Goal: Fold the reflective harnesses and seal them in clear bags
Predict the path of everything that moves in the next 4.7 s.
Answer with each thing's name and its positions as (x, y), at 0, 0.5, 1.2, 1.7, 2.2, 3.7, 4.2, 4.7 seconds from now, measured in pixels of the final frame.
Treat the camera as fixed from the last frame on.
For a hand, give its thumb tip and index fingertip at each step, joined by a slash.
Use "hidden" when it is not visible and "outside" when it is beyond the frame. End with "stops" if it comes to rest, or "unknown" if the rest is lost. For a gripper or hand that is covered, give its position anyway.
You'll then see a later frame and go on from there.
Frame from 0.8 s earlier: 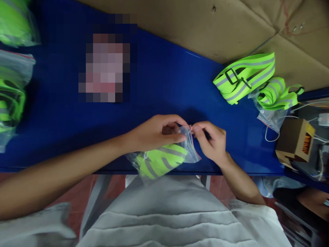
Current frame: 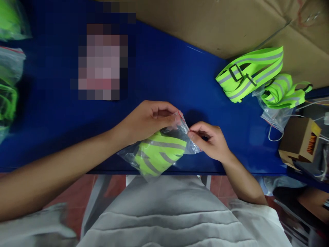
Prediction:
clear zip bag with folded neon harness: (159, 150) (161, 150) (159, 152) (159, 153) (159, 153) (161, 141) (161, 141) (165, 139)
left hand: (184, 118)/(182, 120) (185, 119)/(180, 122) (186, 131)/(181, 131) (184, 134)/(180, 133) (184, 130)/(182, 130) (183, 119)/(177, 118) (182, 118)/(178, 118) (177, 103)/(182, 113)
right hand: (188, 136)/(189, 137) (187, 137)/(190, 138) (184, 138)/(187, 138) (184, 139)/(187, 139) (185, 138)/(186, 136) (193, 133)/(197, 135) (192, 134)/(194, 136) (203, 127)/(200, 123)

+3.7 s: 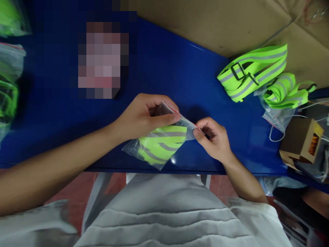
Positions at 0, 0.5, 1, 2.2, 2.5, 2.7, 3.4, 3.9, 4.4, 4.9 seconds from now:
clear zip bag with folded neon harness: (161, 140) (161, 140) (165, 137) outside hidden outside stops
neon reflective harness with black buckles: (252, 72) (252, 72) (252, 72) (252, 72) (252, 72) (252, 72) (252, 72) (252, 74) (240, 89) (224, 98)
left hand: (183, 118)/(177, 117) (182, 117)/(178, 117) (178, 101)/(182, 112) (72, 20)/outside outside (90, 79)/(48, 50) (155, 82)/(126, 27) (183, 115)/(193, 98) (185, 125)/(201, 95) (185, 127)/(196, 115)
right hand: (193, 132)/(197, 134) (192, 134)/(194, 135) (204, 126)/(201, 122) (198, 131)/(190, 127) (202, 136)/(194, 133) (204, 139)/(196, 134) (275, 100)/(280, 88) (244, 87)/(255, 75) (201, 138)/(205, 123) (205, 125)/(203, 116)

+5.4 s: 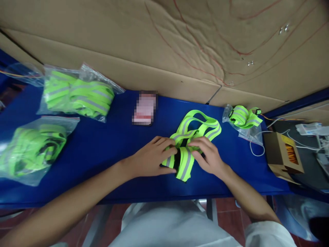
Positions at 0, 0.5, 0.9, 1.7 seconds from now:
neon reflective harness with black buckles: (190, 141) (191, 144) (194, 136) (192, 134)
left hand: (173, 164)/(176, 154) (171, 154)/(177, 151) (165, 144)/(169, 145) (176, 156)/(175, 150)
right hand: (190, 158)/(185, 148) (187, 160)/(191, 154) (210, 146)/(211, 148) (182, 160)/(184, 149)

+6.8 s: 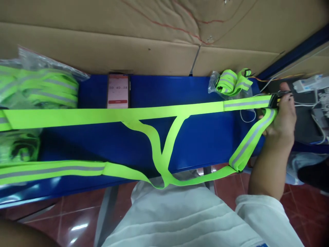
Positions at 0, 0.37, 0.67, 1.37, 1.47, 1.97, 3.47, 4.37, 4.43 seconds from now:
neon reflective harness with black buckles: (162, 141) (161, 142) (158, 145) (163, 152) (162, 151) (157, 152) (164, 153) (175, 151) (174, 152)

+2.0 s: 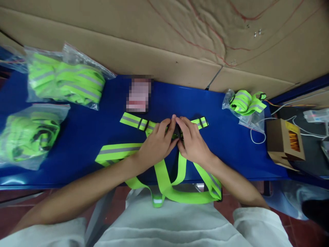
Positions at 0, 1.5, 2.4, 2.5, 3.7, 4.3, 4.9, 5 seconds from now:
neon reflective harness with black buckles: (169, 159) (182, 163) (189, 162) (189, 163) (190, 155) (186, 153) (179, 154) (179, 154)
left hand: (178, 138)/(176, 118) (205, 173)/(200, 144) (193, 170)/(189, 128) (188, 162)/(182, 115) (193, 135)/(190, 136) (186, 128)/(186, 125) (186, 132)/(179, 131) (187, 134)/(180, 134)
right hand: (182, 138)/(176, 118) (209, 123)/(192, 128) (201, 139)/(194, 128) (202, 141)/(195, 128) (202, 131)/(202, 115) (198, 126)/(195, 125) (190, 126)/(179, 128) (190, 126)/(176, 130)

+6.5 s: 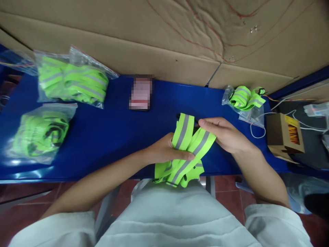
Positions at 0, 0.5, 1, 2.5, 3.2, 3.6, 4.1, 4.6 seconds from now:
neon reflective harness with black buckles: (185, 151) (182, 151) (181, 148) (184, 146) (177, 153) (180, 151) (187, 155) (184, 145)
left hand: (196, 159)/(196, 150) (193, 157)/(191, 153) (191, 152)/(190, 150) (193, 155)/(193, 151) (191, 151)/(191, 148) (193, 152)/(193, 149) (193, 160)/(206, 158) (195, 160)/(198, 155)
right hand: (198, 121)/(200, 132) (190, 124)/(184, 122) (181, 147)/(180, 121) (191, 122)/(185, 122) (179, 146)/(176, 129) (183, 137)/(178, 127) (184, 137)/(180, 130) (193, 125)/(191, 130)

